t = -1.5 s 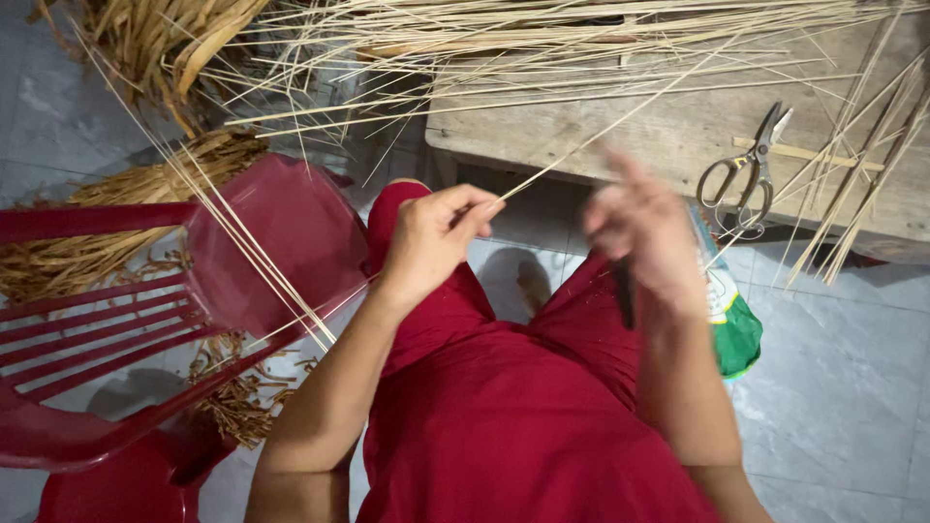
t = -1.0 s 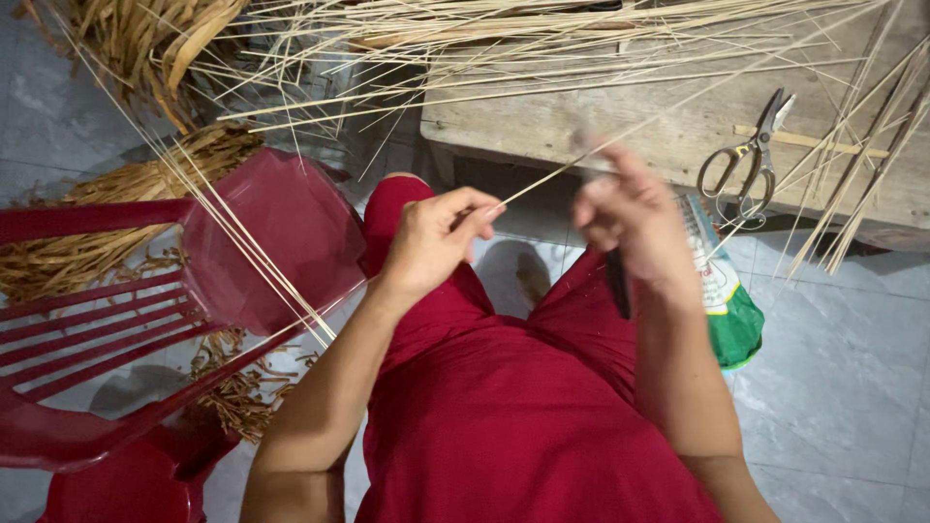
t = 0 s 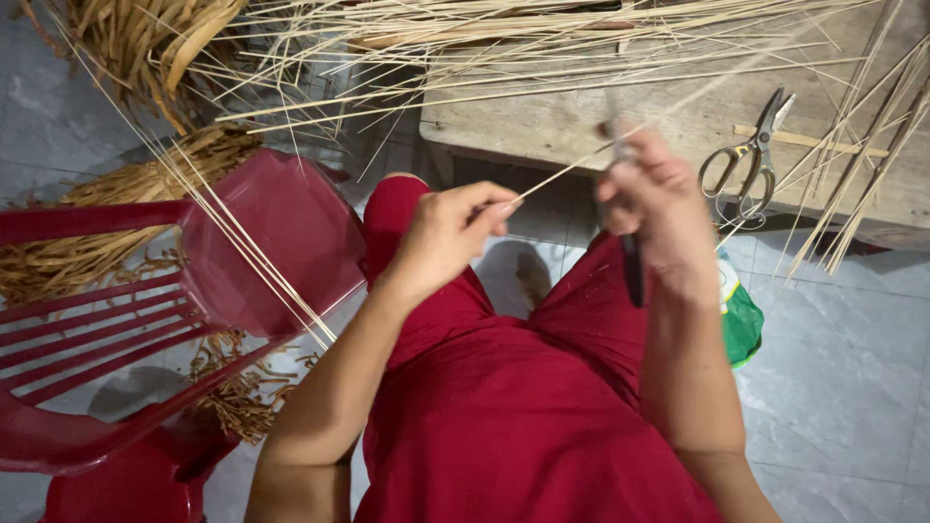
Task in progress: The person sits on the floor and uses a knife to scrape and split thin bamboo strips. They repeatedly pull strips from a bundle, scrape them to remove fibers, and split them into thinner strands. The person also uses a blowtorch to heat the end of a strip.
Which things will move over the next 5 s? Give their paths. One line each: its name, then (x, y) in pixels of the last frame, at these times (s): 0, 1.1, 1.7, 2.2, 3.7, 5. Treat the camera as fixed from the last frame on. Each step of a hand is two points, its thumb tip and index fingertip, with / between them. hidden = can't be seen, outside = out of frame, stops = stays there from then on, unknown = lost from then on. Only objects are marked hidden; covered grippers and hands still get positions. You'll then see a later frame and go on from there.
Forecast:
black-handled knife: (625, 203) (600, 208) (554, 224) (571, 216) (591, 199) (544, 212)
thin bamboo strip: (538, 186) (565, 164) (579, 140) (569, 154) (504, 202) (512, 182)
left hand: (506, 208)/(515, 200) (518, 197)/(527, 184) (498, 190)/(498, 181) (513, 195)/(522, 186) (447, 238)/(461, 248) (471, 218)/(487, 221)
right hand: (616, 167)/(608, 135) (587, 177)/(581, 141) (536, 194)/(525, 173) (556, 194)/(543, 160) (577, 162)/(567, 142) (523, 187)/(518, 171)

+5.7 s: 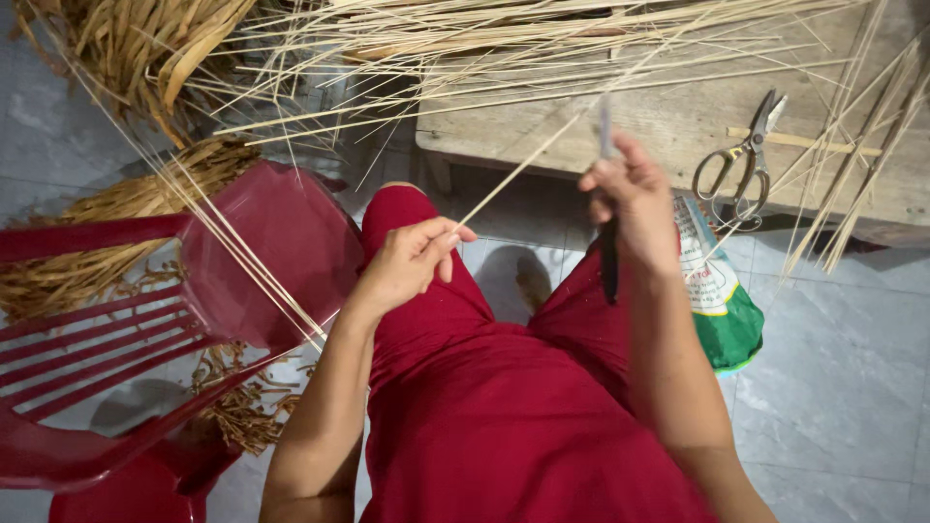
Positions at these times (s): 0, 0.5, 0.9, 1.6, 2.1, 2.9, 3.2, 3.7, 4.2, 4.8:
black-handled knife: (607, 200) (590, 211) (586, 231) (580, 243) (574, 231) (578, 241) (570, 244) (570, 258) (564, 265) (587, 236)
thin bamboo strip: (501, 186) (216, 173) outside (266, 276) hidden hidden hidden hidden hidden hidden
thin bamboo strip: hidden hidden hidden hidden hidden hidden hidden hidden (447, 78) (606, 39)
small bunch of bamboo strands: (222, 232) (222, 232) (222, 232) (222, 232) (231, 251) (226, 239) stops
left hand: (454, 236)/(471, 237) (237, 205)/(234, 162) outside (299, 257)/(227, 262) (280, 295)/(247, 282) (427, 120)/(437, 101) (414, 119)/(413, 98) (427, 126)/(423, 114) (452, 129)/(443, 111) (607, 60)/(599, 46)
right hand: (599, 163)/(599, 135) (578, 178)/(585, 132) (572, 198)/(574, 159) (562, 209)/(559, 176) (556, 199)/(554, 165) (555, 210)/(546, 185) (551, 212)/(542, 187) (547, 225)/(535, 201) (543, 231)/(530, 211) (568, 213)/(562, 176)

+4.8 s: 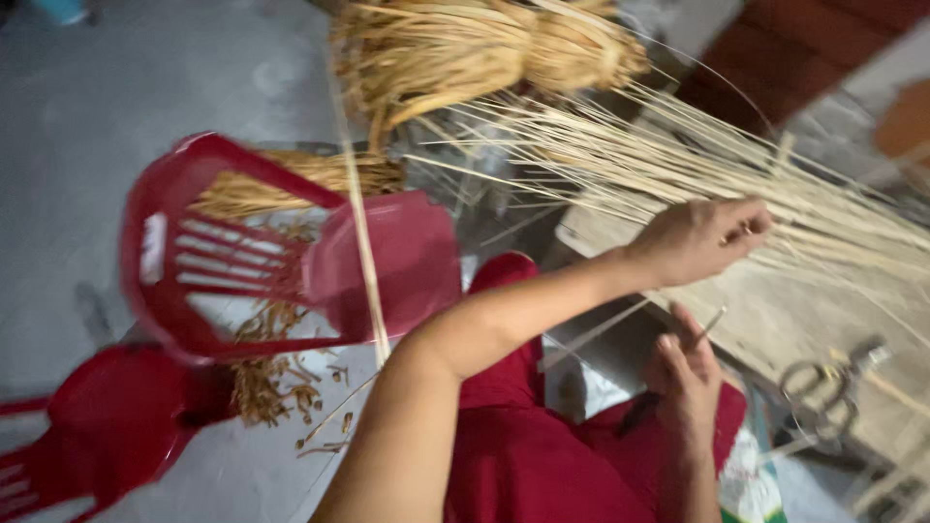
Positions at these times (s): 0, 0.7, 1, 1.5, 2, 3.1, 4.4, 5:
black-handled knife: (671, 370) (773, 367) (709, 352) (687, 358) (708, 338) (722, 362) (706, 348) (707, 348)
thin bamboo strip: (763, 225) (878, 320) (831, 284) (865, 256) (875, 265) (878, 291) (861, 253) (853, 242)
left hand: (757, 241)/(754, 228) (656, 313)/(694, 300) (679, 359)/(709, 331) (704, 253)/(717, 239) (699, 268)/(724, 242) (714, 289)/(733, 270) (719, 295)/(745, 274) (720, 292)/(742, 271)
right hand: (664, 342)/(669, 311) (795, 337)/(765, 337) (743, 313)/(720, 315) (714, 328)/(661, 292) (705, 328)/(726, 267) (727, 353)/(739, 305) (702, 339)/(736, 298) (707, 335)/(734, 294)

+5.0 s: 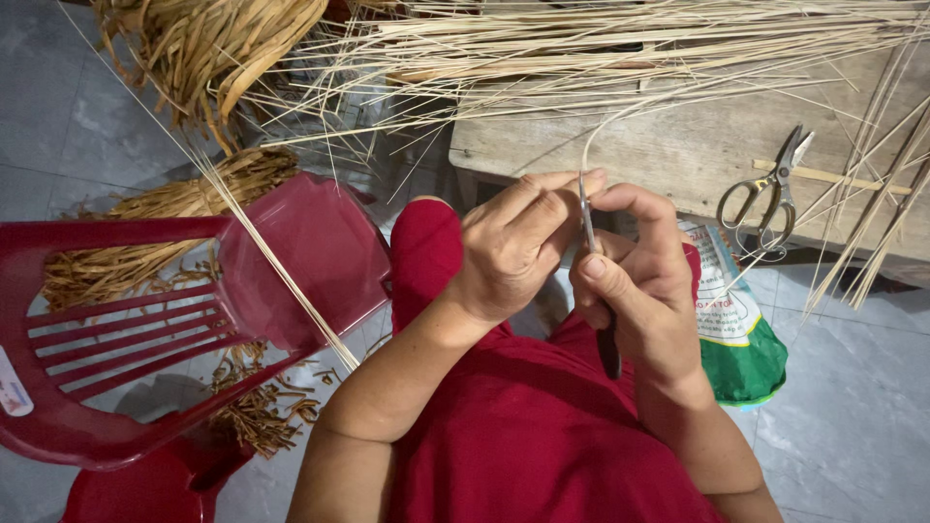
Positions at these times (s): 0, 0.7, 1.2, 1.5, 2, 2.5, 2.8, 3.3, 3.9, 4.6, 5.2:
black-handled knife: (597, 273) (595, 271) (598, 268) (595, 271) (588, 266) (587, 261) (586, 267) (591, 253) (569, 246) (643, 222) (608, 212)
thin bamboo strip: (697, 96) (700, 84) (694, 95) (701, 95) (701, 89) (692, 90) (694, 100) (713, 110) (680, 131) (641, 160) (624, 155)
left hand: (590, 205)/(596, 181) (590, 207)/(599, 169) (588, 210)/(594, 182) (578, 208)/(582, 197) (567, 198)/(565, 194) (561, 209)/(552, 189) (561, 212)/(549, 197) (550, 207)/(539, 198) (522, 233)/(526, 195) (453, 294)/(446, 210) (527, 231)/(542, 208)
right hand: (590, 261)/(606, 200) (587, 252)/(608, 197) (592, 241)/(607, 197) (591, 250)/(604, 199) (580, 240)/(592, 191) (576, 243)/(593, 195) (578, 248)/(588, 200) (577, 233)/(604, 181) (550, 241)/(571, 184) (627, 189)/(647, 151) (590, 204)/(608, 165)

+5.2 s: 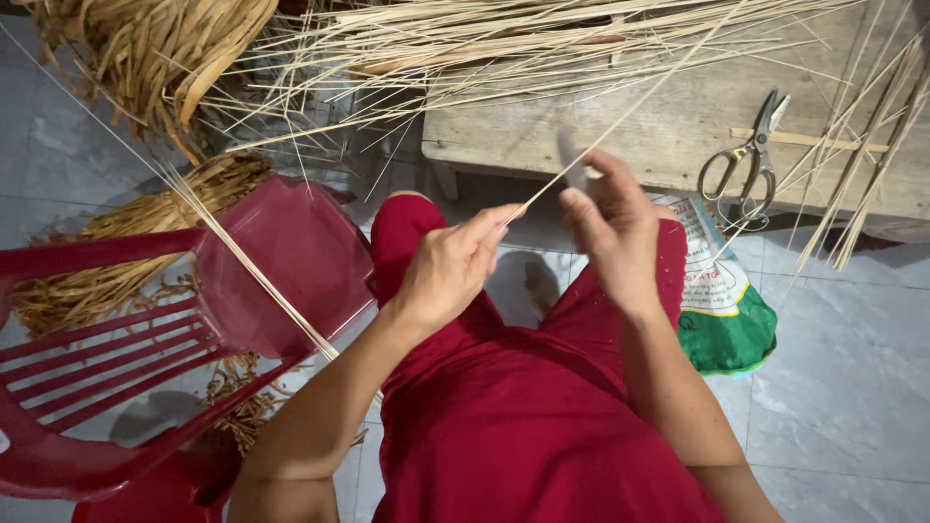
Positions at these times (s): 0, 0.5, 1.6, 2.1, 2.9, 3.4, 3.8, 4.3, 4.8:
black-handled knife: (584, 203) (640, 200) (656, 196) (691, 197) (654, 247) (640, 231) (717, 184) (604, 240) (599, 263)
thin bamboo strip: (596, 144) (560, 198) (538, 219) (569, 217) (518, 212) (538, 214) (526, 213) (532, 184) (532, 176)
left hand: (502, 230)/(516, 205) (411, 300)/(428, 276) (430, 302)/(445, 280) (485, 275)/(507, 262) (479, 261)/(498, 253) (460, 284)/(476, 277) (415, 293)/(427, 286) (470, 256)/(473, 252) (463, 266)/(469, 263)
right hand: (566, 197)/(581, 154) (622, 169)/(640, 136) (639, 163)/(660, 130) (677, 156)/(700, 123) (662, 179)/(646, 145) (640, 177)/(633, 128) (741, 128)/(737, 90) (595, 186)/(575, 177) (595, 206)/(577, 200)

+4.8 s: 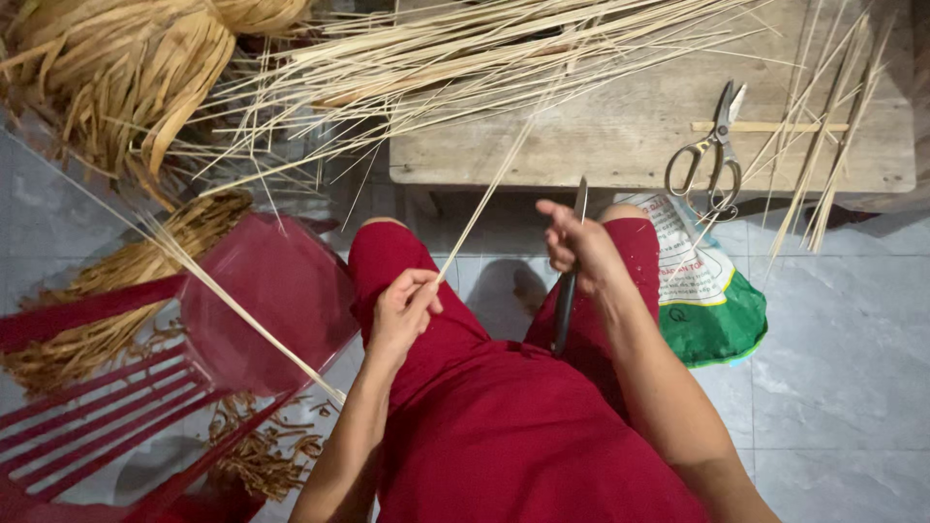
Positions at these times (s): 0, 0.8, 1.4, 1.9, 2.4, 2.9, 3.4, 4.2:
black-handled knife: (571, 264) (604, 138) (599, 130) stops
metal scissors: (716, 142) (716, 142) (734, 130) (732, 132) (739, 119) (770, 79) (712, 81) (756, 71)
thin bamboo strip: (491, 189) (511, 171) (498, 188) (500, 194) (472, 209) (476, 205) (489, 225) (491, 223)
left hand: (434, 285)/(440, 281) (409, 317)/(417, 305) (405, 315)/(409, 302) (396, 325)/(399, 312) (374, 340)/(376, 327) (362, 346)/(363, 331) stops
right hand: (557, 210)/(540, 206) (566, 119)/(581, 82) (705, 179)/(741, 151) (691, 160)/(740, 139) (736, 138)/(733, 125) (753, 116)/(755, 76) (702, 109)/(692, 79) (750, 84)/(738, 76)

